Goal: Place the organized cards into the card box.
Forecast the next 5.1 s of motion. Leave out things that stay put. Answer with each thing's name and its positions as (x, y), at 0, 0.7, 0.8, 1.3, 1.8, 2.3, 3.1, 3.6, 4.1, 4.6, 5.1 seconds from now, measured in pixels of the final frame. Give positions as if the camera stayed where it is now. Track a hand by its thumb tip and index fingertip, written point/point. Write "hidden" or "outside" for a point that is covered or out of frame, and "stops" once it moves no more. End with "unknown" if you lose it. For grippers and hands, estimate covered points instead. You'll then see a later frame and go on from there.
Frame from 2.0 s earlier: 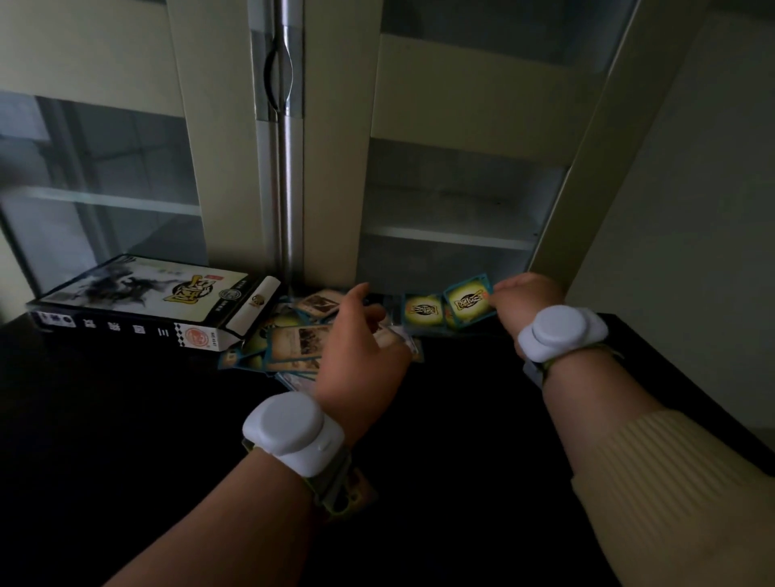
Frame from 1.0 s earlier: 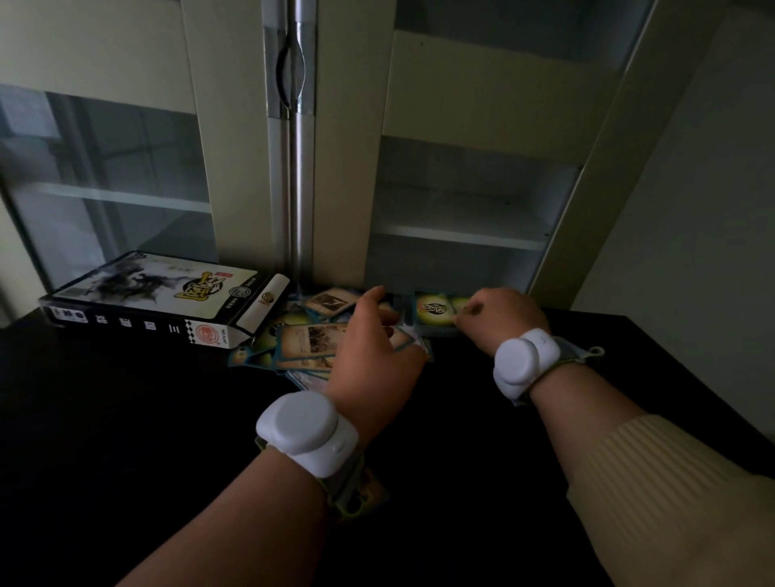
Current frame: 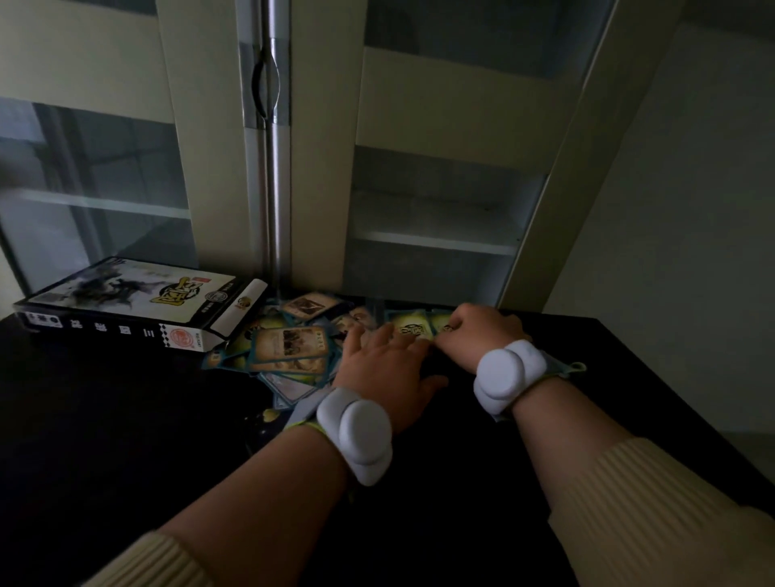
green-backed card stack: (446, 323) (446, 319) (445, 320) (443, 318) (443, 320) (440, 317) (441, 318) (443, 319) (443, 318) (445, 313) (468, 328)
card bunch with tan illustrated top card: (292, 345) (292, 345) (292, 345) (292, 345) (292, 345) (292, 345) (292, 345) (292, 345) (292, 345) (292, 345) (310, 346)
left hand: (446, 367)/(433, 330) (442, 377)/(417, 331) (443, 377)/(417, 328) (442, 377)/(408, 337) (442, 377)/(413, 337) (441, 377)/(416, 338) (440, 377)/(413, 336) (439, 377)/(424, 338) (439, 377)/(413, 333) (436, 369)/(416, 308) (345, 396)/(294, 308)
right hand: (436, 333)/(446, 325) (431, 326)/(454, 320) (427, 329)/(451, 317) (440, 331)/(447, 310) (420, 329)/(448, 310) (432, 325)/(445, 305) (436, 319)/(445, 304) (440, 324)/(445, 309) (437, 319)/(451, 303) (431, 313)/(449, 309) (313, 294)/(307, 281)

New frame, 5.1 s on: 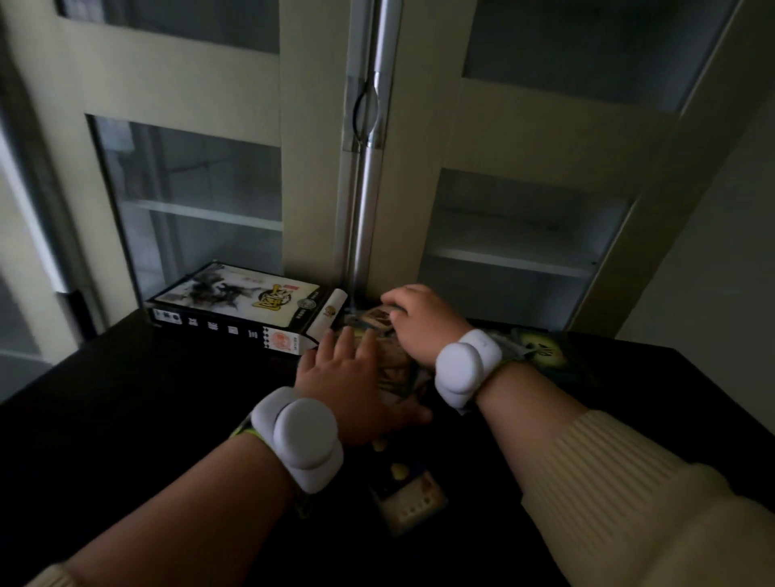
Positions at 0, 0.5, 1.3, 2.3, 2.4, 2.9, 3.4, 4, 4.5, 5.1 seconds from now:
card bunch with tan illustrated top card: (390, 357) (367, 381) (372, 402) (367, 416) (371, 408) (389, 325) (415, 342) (415, 350) (428, 356) (430, 361)
left hand: (426, 408)/(372, 320) (392, 434)/(351, 339) (403, 459)/(346, 351) (358, 396)/(349, 384) (353, 389)/(347, 376) (365, 336)/(364, 304) (388, 330)/(398, 300) (410, 351)/(403, 294) (417, 368)/(410, 297) (425, 378)/(430, 315)
right hand: (390, 307)/(381, 294) (362, 336)/(358, 340) (390, 432)/(395, 362) (359, 477)/(376, 370) (361, 463)/(374, 367) (398, 350)/(408, 327) (415, 351)/(427, 313) (430, 343)/(436, 311) (469, 339)/(455, 327) (448, 323)/(437, 348)

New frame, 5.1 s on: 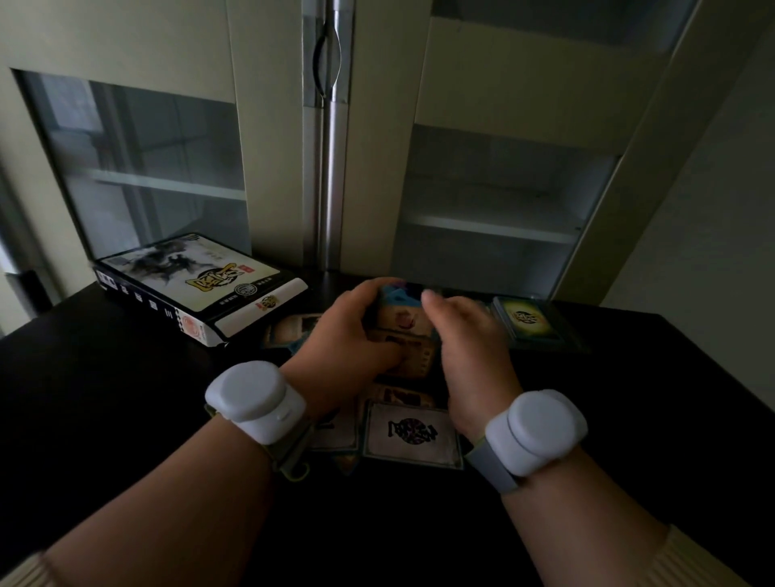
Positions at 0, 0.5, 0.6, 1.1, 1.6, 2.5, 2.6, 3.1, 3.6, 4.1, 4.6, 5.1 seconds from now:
card bunch with tan illustrated top card: (406, 332) (411, 336) (411, 338) (416, 341) (417, 342) (418, 342) (418, 342) (417, 353) (414, 349) (412, 346) (413, 354) (414, 355)
left hand: (401, 350)/(406, 283) (398, 352)/(411, 288) (401, 354)/(411, 284) (402, 359)/(418, 279) (404, 360)/(402, 280) (406, 360)/(414, 280) (407, 360)/(413, 276) (399, 357)/(413, 275) (404, 351)/(414, 302) (397, 349)/(417, 312) (410, 355)/(414, 312) (411, 362)/(410, 288)
right hand: (422, 289)/(413, 317) (425, 277)/(416, 313) (425, 290)/(422, 318) (435, 281)/(437, 317) (468, 295)/(439, 303) (486, 300)/(460, 288) (459, 274)/(438, 303) (463, 308)/(445, 298) (435, 288)/(440, 308) (483, 308)/(463, 295) (439, 307)/(420, 312) (432, 319)/(428, 311)

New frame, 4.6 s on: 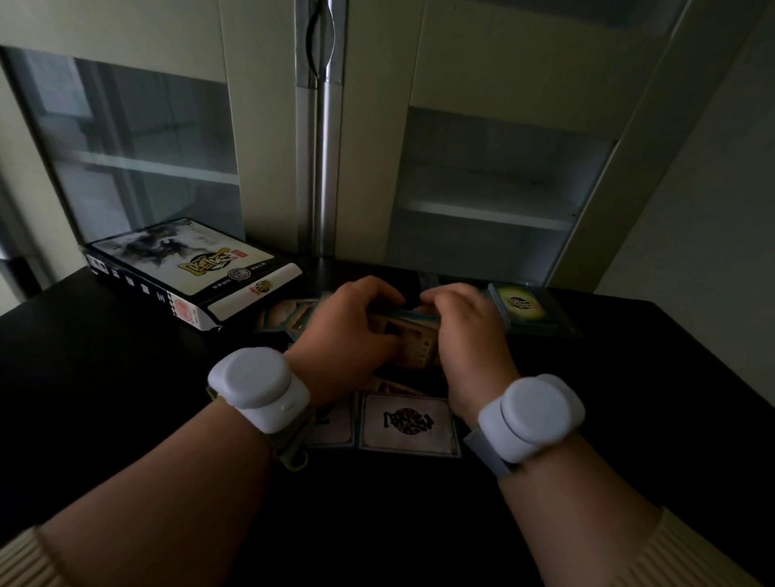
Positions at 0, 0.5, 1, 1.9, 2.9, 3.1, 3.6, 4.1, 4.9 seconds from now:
card bunch with tan illustrated top card: (407, 338) (408, 339) (406, 339) (388, 311) (464, 295) (461, 296) (463, 303) (449, 302) (467, 307)
card bunch with gray emblem top card: (385, 419) (385, 419) (385, 419) (385, 419) (385, 419) (385, 419) (385, 419) (385, 419) (344, 380)
left hand: (404, 339)/(408, 295) (405, 346)/(405, 272) (396, 331)/(397, 272) (381, 303)/(367, 255) (385, 304)/(365, 254) (383, 301)/(366, 256) (382, 301)/(363, 253) (361, 298)/(350, 256) (367, 378)/(334, 327)
right hand: (433, 291)/(414, 296) (426, 303)/(422, 295) (423, 301)/(434, 296) (413, 303)/(398, 285) (491, 287)/(488, 279) (494, 285)/(487, 286) (497, 292)/(482, 281) (466, 278)/(455, 266) (334, 417)/(364, 326)

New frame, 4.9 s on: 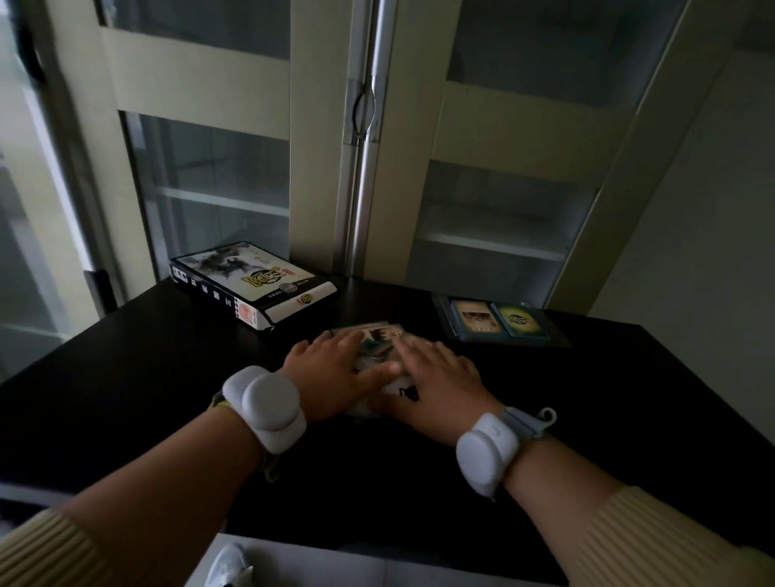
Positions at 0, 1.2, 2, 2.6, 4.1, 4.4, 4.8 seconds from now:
card bunch with gray emblem top card: (379, 367) (304, 427) (114, 467) (124, 464) (127, 418) (110, 433) (54, 492)
left hand: (397, 365)/(367, 331) (326, 319)/(299, 321) (92, 459)/(105, 482) (89, 494)/(98, 484) (132, 418)/(53, 407) (29, 427)/outside (64, 487)/(104, 482)
right hand: (369, 398)/(391, 331) (288, 399)/(322, 349) (129, 439)/(174, 378) (165, 438)/(155, 362) (171, 411)/(152, 370) (113, 436)/(140, 391) (93, 476)/(71, 395)

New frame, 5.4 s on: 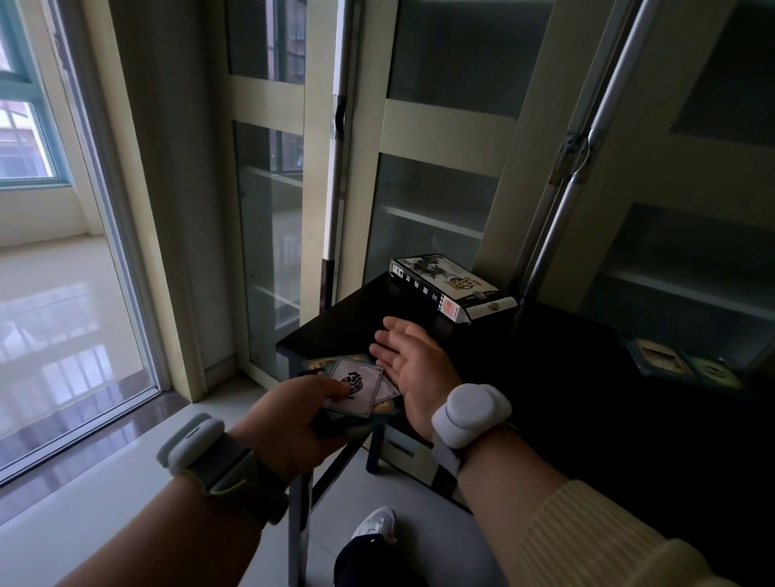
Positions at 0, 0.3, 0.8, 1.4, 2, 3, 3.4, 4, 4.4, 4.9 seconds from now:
card bunch with gray emblem top card: (354, 386) (367, 375) (498, 331) (580, 337) (596, 340) (581, 343) (583, 342) (577, 345) (574, 355) (585, 353)
left hand: (355, 395)/(357, 395) (366, 387)/(364, 382) (497, 338)/(497, 319) (579, 342)/(569, 304) (584, 350)/(587, 310) (572, 350)/(572, 312) (572, 350)/(578, 327) (560, 341)/(569, 314) (565, 345)/(551, 300) (579, 347)/(576, 309)
right hand: (389, 334)/(379, 319) (387, 338)/(389, 317) (501, 337)/(503, 322) (582, 328)/(598, 308) (625, 323)/(607, 326) (623, 331)/(624, 318) (612, 305)/(596, 311) (618, 341)/(601, 333) (607, 333)/(613, 346) (596, 322)/(592, 326)

